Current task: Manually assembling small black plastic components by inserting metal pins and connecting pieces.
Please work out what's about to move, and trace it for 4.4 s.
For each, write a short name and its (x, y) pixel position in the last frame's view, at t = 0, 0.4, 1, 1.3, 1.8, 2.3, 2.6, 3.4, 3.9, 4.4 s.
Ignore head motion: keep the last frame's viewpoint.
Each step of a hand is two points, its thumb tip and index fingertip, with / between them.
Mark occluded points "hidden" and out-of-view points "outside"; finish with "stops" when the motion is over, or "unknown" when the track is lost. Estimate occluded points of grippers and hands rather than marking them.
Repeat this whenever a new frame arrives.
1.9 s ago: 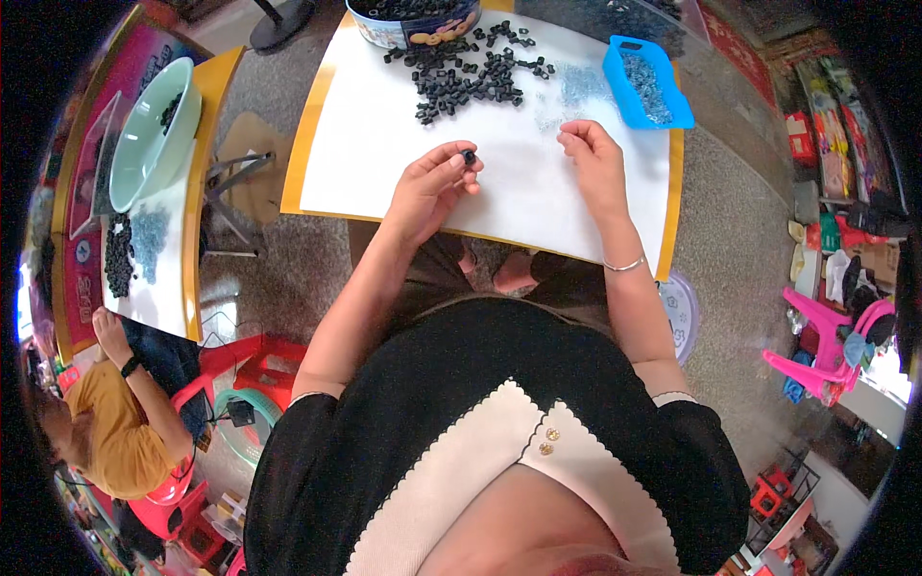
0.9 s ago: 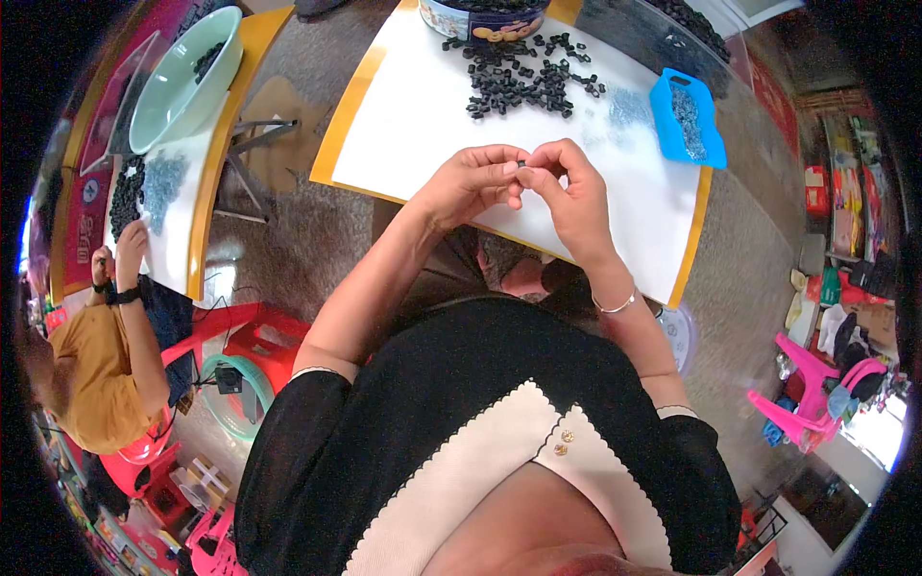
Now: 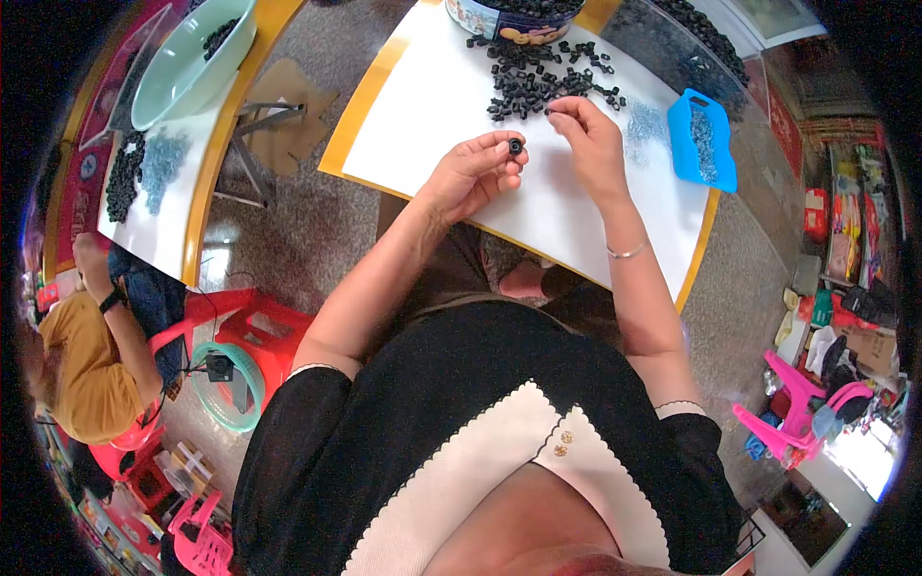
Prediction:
small black plastic housing: (514, 145) (537, 151) (557, 174) (552, 180) (544, 201) (553, 200) (542, 214) (541, 212) hidden hidden
small black plastic insert: (547, 111) (556, 155) (565, 181) hidden hidden hidden hidden hidden hidden hidden
left hand: (502, 143)/(519, 140) (524, 149)/(541, 144) (549, 170)/(559, 166) (546, 181)/(555, 176) (541, 204)/(545, 202) (552, 205)/(558, 201) (537, 209)/(548, 209) (535, 200)/(545, 213) (546, 214)/(556, 222) (577, 225)/(577, 247)
right hand: (552, 121)/(552, 113) (565, 162)/(562, 150) (574, 188)/(577, 180) (564, 199)/(571, 195) (554, 216)/(564, 210) (560, 216)/(566, 211) (545, 227)/(556, 223) (534, 233)/(544, 201) (550, 230)/(549, 214) (579, 222)/(547, 217)

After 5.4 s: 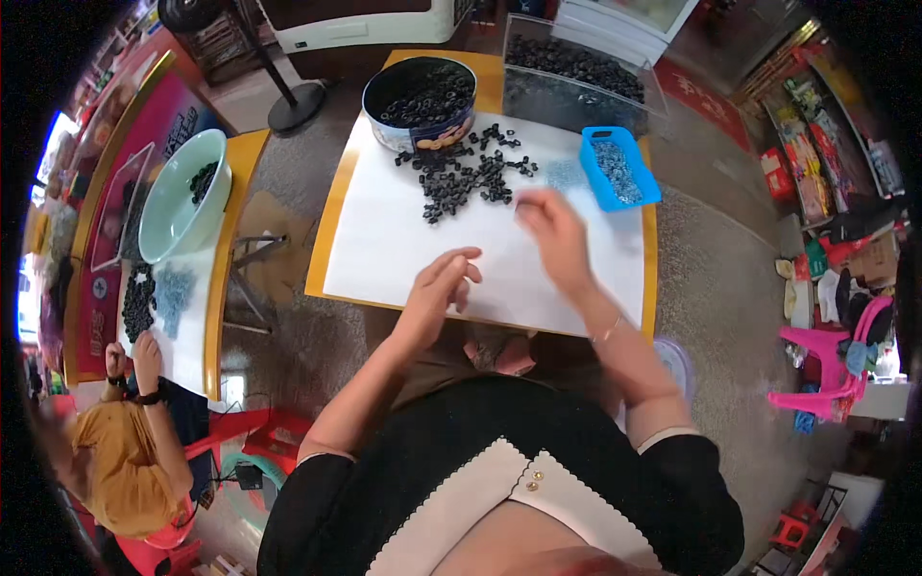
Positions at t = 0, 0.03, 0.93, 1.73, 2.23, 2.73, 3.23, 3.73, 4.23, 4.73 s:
small black plastic housing: hidden hidden hidden (439, 202) (446, 222) (448, 224) (448, 233) (469, 245) (470, 246) (499, 247)
tiny clear plastic piece: hidden hidden hidden hidden hidden hidden hidden hidden (576, 223) (519, 240)
left hand: (461, 259)/(477, 256) (457, 255)/(469, 249) (419, 204)/(425, 205) (430, 204)/(437, 197) (443, 226)/(442, 212) (446, 233)/(439, 216) (447, 238)/(447, 226) (469, 252)/(468, 241) (469, 253)/(468, 241) (495, 248)/(501, 241)
right hand: (522, 214)/(518, 200) (532, 187)/(529, 174) (458, 219)/(455, 215) (469, 217)/(469, 207) (460, 229)/(455, 219) (459, 227)/(453, 225) (508, 209)/(511, 203) (565, 223)/(571, 219) (569, 224)/(573, 216) (523, 243)/(525, 230)

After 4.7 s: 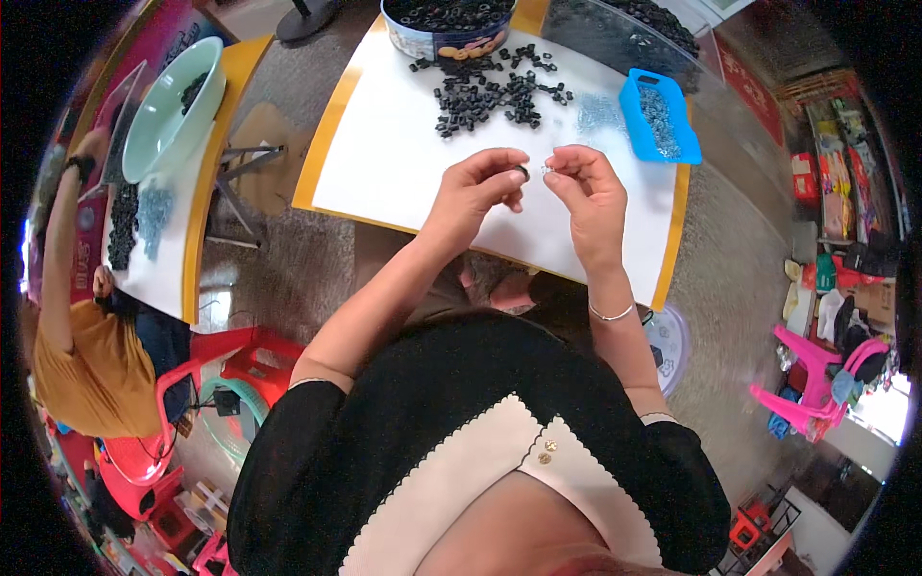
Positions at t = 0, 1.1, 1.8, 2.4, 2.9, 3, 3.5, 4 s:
small black plastic housing: (521, 173) (473, 192) (450, 162) (449, 161) (449, 161) (450, 160) (467, 175) (478, 188)
small black plastic insert: hidden hidden hidden (484, 132) (480, 147) (481, 147) (488, 173) (493, 191)
left hand: (517, 174)/(525, 167) (461, 192)/(473, 184) (437, 162)/(450, 151) (438, 162)/(449, 151) (437, 162)/(450, 149) (438, 162)/(451, 149) (455, 178)/(464, 163) (471, 191)/(479, 175)
right hand: (550, 173)/(555, 159) (488, 187)/(491, 179) (490, 122)/(492, 122) (487, 135)/(490, 133) (487, 151)/(476, 137) (489, 153)/(479, 140) (491, 183)/(493, 167) (496, 199)/(497, 185)

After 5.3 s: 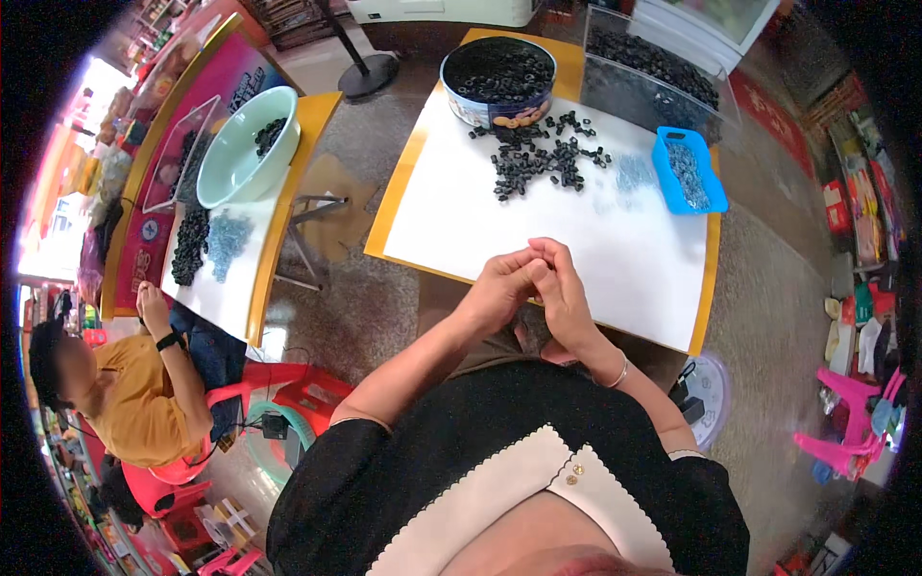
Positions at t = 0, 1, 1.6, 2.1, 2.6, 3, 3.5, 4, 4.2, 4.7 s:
small black plastic housing: hidden hidden hidden hidden hidden (566, 228) (581, 249) (576, 256) (549, 250) (548, 247)
left hand: (543, 262)/(556, 261) (513, 218)/(518, 216) (512, 215)/(516, 212) (508, 100)/(511, 90) (511, 85)/(512, 87) (553, 221)/(568, 222) (568, 240)/(579, 245) (568, 255)/(578, 251) (543, 249)/(553, 242) (541, 245)/(549, 239)
right hand: (540, 264)/(530, 246) (657, 43)/(659, 33) (539, 188)/(539, 187) (577, 269)/(575, 264) (577, 267)/(577, 262) (588, 252)/(591, 237) (591, 256)/(587, 243) (585, 263)/(584, 252) (613, 259)/(614, 254) (630, 209)/(632, 207)

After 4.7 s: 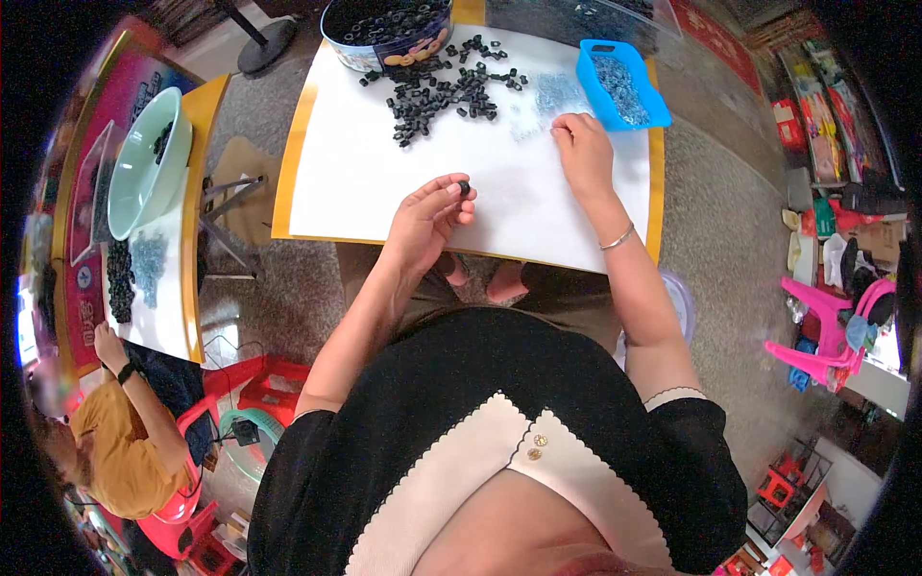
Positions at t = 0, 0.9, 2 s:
small black plastic housing: (464, 187) (478, 184) (415, 165)
left hand: (454, 187)/(464, 178) (467, 183)/(480, 175) (401, 166)/(419, 154)
right hand: (555, 130)/(557, 128) (510, 180)/(501, 179) (449, 139)/(455, 135)

